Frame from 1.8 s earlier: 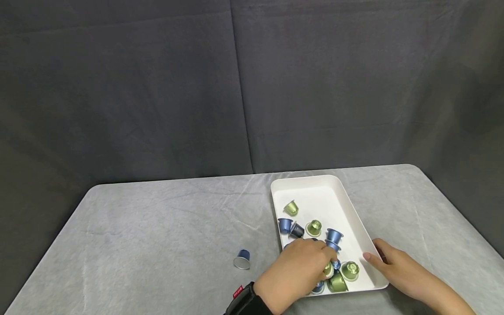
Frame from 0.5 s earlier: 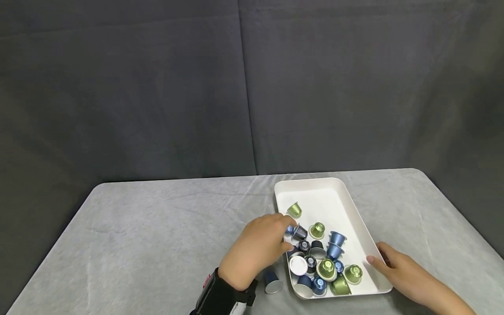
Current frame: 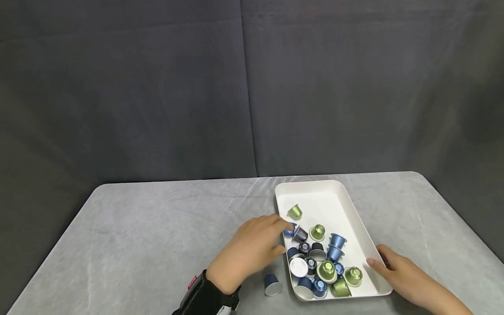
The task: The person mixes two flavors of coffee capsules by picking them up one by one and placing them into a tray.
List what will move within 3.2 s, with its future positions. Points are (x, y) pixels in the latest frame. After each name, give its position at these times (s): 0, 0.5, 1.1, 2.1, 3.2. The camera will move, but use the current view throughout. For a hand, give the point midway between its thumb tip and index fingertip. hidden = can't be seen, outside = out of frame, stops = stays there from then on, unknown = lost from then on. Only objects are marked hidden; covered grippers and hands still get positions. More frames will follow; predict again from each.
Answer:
blue coffee capsule: hidden hidden (245, 261) (259, 238) hidden
left hand: (286, 235) (265, 248) (247, 255) (264, 234) unknown

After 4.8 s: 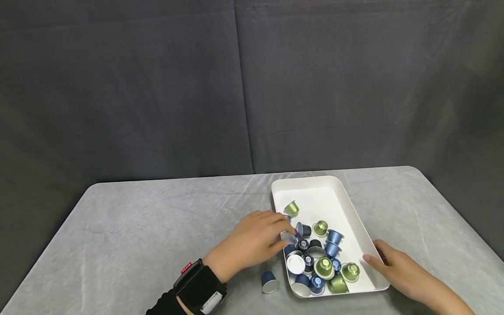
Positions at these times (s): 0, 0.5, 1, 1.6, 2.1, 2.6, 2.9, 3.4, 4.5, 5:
blue coffee capsule: (269, 282) (269, 282) (267, 283) (267, 285) (265, 284) (263, 275) (262, 257) (280, 235) (292, 240) hidden
left hand: (289, 234) (272, 252) (266, 275) (268, 278) (266, 277) (265, 268) (264, 253) (280, 231) (292, 234) unknown

